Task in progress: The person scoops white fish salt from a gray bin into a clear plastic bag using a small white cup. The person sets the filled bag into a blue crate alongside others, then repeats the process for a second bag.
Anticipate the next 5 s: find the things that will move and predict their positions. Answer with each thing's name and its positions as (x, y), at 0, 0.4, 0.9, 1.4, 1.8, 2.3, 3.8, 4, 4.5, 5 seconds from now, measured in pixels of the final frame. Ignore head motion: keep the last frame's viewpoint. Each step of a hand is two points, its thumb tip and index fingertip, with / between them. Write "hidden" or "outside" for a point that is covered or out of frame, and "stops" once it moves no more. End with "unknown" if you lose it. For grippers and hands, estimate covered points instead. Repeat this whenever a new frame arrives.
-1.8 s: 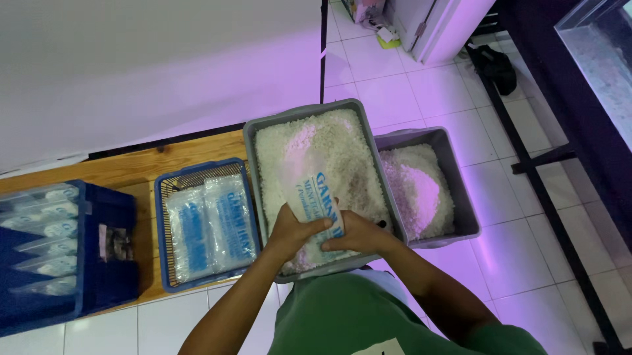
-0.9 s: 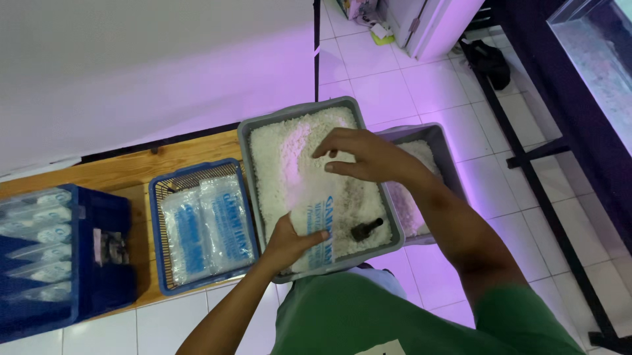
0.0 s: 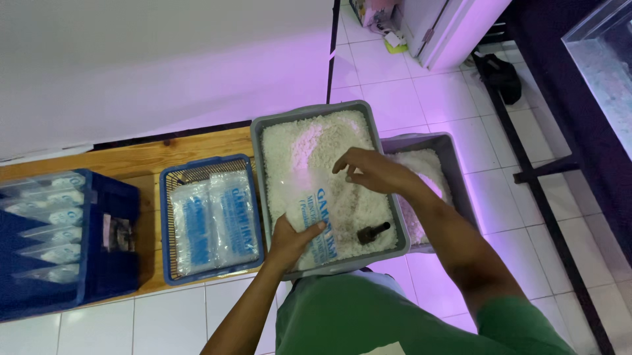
clear salt bag with blue print: (311, 220) (323, 223) (322, 230) (320, 234) (318, 235) (312, 236) (320, 229) (321, 230) (318, 221) (279, 228)
left hand: (326, 227)/(318, 208) (334, 226)/(330, 209) (333, 229)/(329, 216) (332, 233)/(330, 219) (329, 233)/(326, 218) (322, 235)/(322, 219) (332, 229)/(330, 213) (331, 229)/(330, 213) (329, 225)/(326, 208) (297, 231)/(299, 218)
right hand: (347, 178)/(336, 170) (305, 216)/(304, 198) (311, 194)/(313, 190) (326, 195)/(330, 188) (320, 191)/(323, 188) (305, 196)/(308, 193) (316, 192)/(318, 189) (316, 191)/(319, 188) (310, 156)/(308, 153) (263, 184)/(265, 176)

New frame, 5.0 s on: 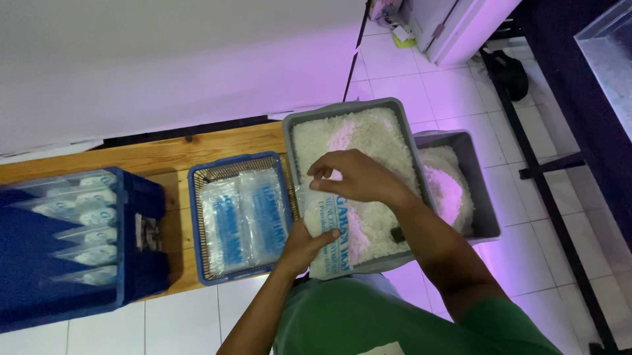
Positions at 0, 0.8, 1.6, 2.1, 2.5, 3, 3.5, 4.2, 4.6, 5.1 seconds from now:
clear salt bag with blue print: (326, 229) (241, 246) (158, 267) (91, 298) (55, 300) outside (72, 227) (85, 226) (77, 227) (73, 228)
left hand: (341, 231)/(340, 217) (260, 245)/(262, 231) (182, 261)/(184, 246) (115, 294)/(125, 274) (86, 297)/(94, 277) (35, 287)/(39, 260) (75, 223)/(73, 215) (73, 220)/(73, 217) (68, 219)/(69, 216) (71, 217)/(67, 217)
right hand: (314, 185)/(313, 176) (205, 202)/(217, 196) (131, 227)/(143, 222) (80, 251)/(94, 241) (32, 260)/(49, 247) outside (84, 215)/(90, 208) (92, 213)/(103, 209) (85, 212)/(96, 208) (77, 205)/(89, 207)

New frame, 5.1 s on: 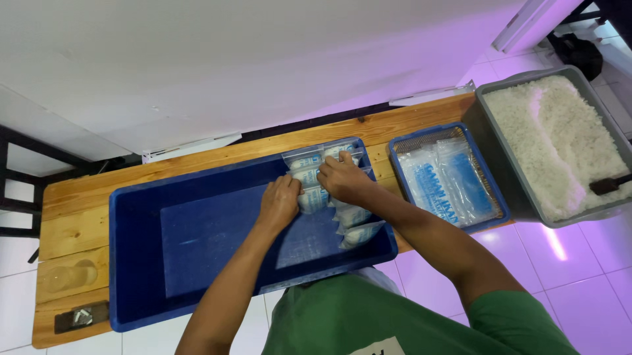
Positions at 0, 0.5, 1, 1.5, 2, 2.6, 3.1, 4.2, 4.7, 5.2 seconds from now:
clear salt bag with blue print: hidden hidden hidden hidden hidden hidden hidden (463, 170) (533, 176) (595, 169)
left hand: (300, 191)/(297, 191) (304, 189)/(297, 189) (305, 189)/(299, 189) (307, 188)/(300, 189) (310, 186)/(305, 177) (421, 191)/(421, 196) (445, 203)/(444, 209) (484, 194)/(455, 183) (565, 196)/(519, 144) (581, 191)/(575, 140)
right hand: (317, 178)/(325, 179) (326, 176)/(329, 176) (329, 178)/(333, 178) (328, 178)/(337, 178) (331, 182)/(337, 173) (413, 189)/(413, 194) (429, 201)/(427, 203) (481, 182)/(475, 173) (552, 210)/(554, 198) (623, 173)/(622, 165)

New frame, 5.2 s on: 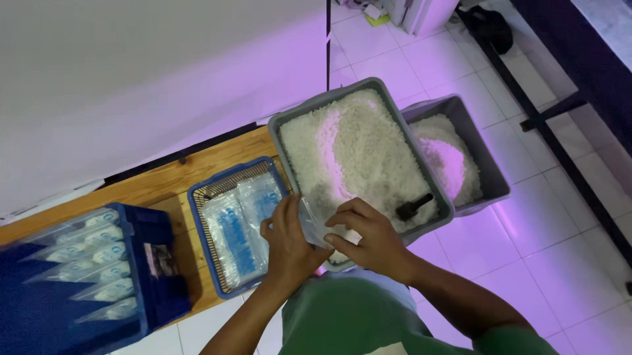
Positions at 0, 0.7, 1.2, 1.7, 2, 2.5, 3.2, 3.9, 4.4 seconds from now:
clear salt bag with blue print: (316, 225) (342, 207) (348, 221) (319, 214) (320, 215) (324, 213) (361, 196) (363, 201) (347, 208)
small black scoop: (413, 207) (413, 207) (413, 207) (410, 208) (411, 203) (369, 191) (414, 154) (374, 187) (397, 145)
left hand: (331, 240)/(299, 193) (359, 231)/(345, 186) (355, 245)/(350, 194) (341, 227)/(309, 190) (344, 226)/(311, 191) (350, 223)/(314, 190) (385, 214)/(354, 175) (390, 213)/(361, 170) (376, 231)/(336, 180)
right hand: (327, 233)/(327, 224) (361, 221)/(357, 208) (367, 230)/(367, 225) (425, 205)/(425, 203) (428, 200)/(427, 200) (382, 198)/(384, 193) (446, 154)/(437, 144) (392, 183)/(390, 179) (428, 139)/(421, 126)

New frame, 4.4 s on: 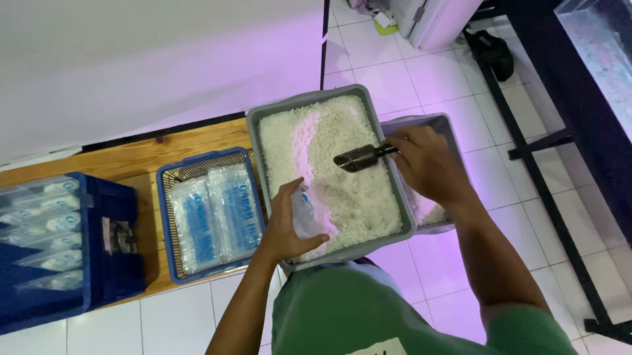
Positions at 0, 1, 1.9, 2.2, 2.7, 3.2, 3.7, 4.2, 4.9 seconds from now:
clear salt bag with blue print: (305, 212) (306, 206) (316, 202) (310, 204) (294, 215) (301, 213) (317, 200) (316, 203) (310, 201)
small black scoop: (362, 157) (336, 174) (325, 188) (351, 173) (363, 208) (328, 189) (369, 164) (330, 188) (345, 179)
left hand: (330, 239)/(298, 183) (327, 224)/(300, 182) (339, 217)/(313, 173) (335, 224)/(299, 172) (312, 234)/(284, 192) (318, 233)/(291, 190) (333, 218)/(306, 179) (338, 216)/(311, 174) (330, 216)/(302, 177)
right hand: (395, 155)/(389, 141) (346, 162)/(354, 163) (349, 185)/(340, 183) (383, 164)/(375, 161) (381, 217)/(382, 209) (342, 196)/(343, 192) (395, 163)/(388, 157) (346, 191)/(346, 186) (356, 182)/(356, 174)

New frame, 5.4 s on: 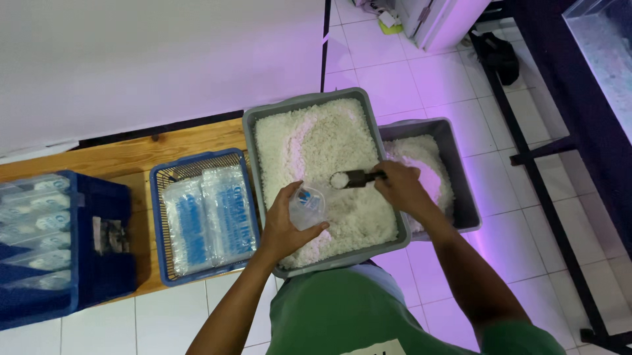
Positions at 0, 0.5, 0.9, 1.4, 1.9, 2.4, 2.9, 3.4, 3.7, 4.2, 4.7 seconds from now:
clear salt bag with blue print: (307, 207) (309, 209) (306, 208) (305, 207) (307, 207) (308, 210) (302, 211) (293, 222) (300, 217) (315, 211) (313, 213)
small black scoop: (355, 178) (322, 198) (349, 162) (333, 171) (357, 175) (324, 194) (369, 184) (357, 235) (354, 222) (370, 183) (337, 200)
left hand: (326, 226)/(298, 182) (330, 226)/(304, 181) (326, 226)/(299, 182) (325, 224)/(297, 181) (326, 226)/(299, 182) (329, 224)/(303, 182) (321, 227)/(295, 185) (310, 237)/(287, 196) (318, 235)/(291, 189) (333, 233)/(312, 184) (333, 230)/(309, 181)
right hand: (376, 183)/(374, 171) (344, 196)/(338, 192) (378, 162)/(372, 153) (345, 171)/(343, 161) (378, 176)/(372, 165) (346, 191)/(342, 185) (398, 191)/(397, 179) (370, 239)/(370, 234) (374, 226)/(371, 217) (398, 186)/(394, 173) (365, 199)/(358, 191)

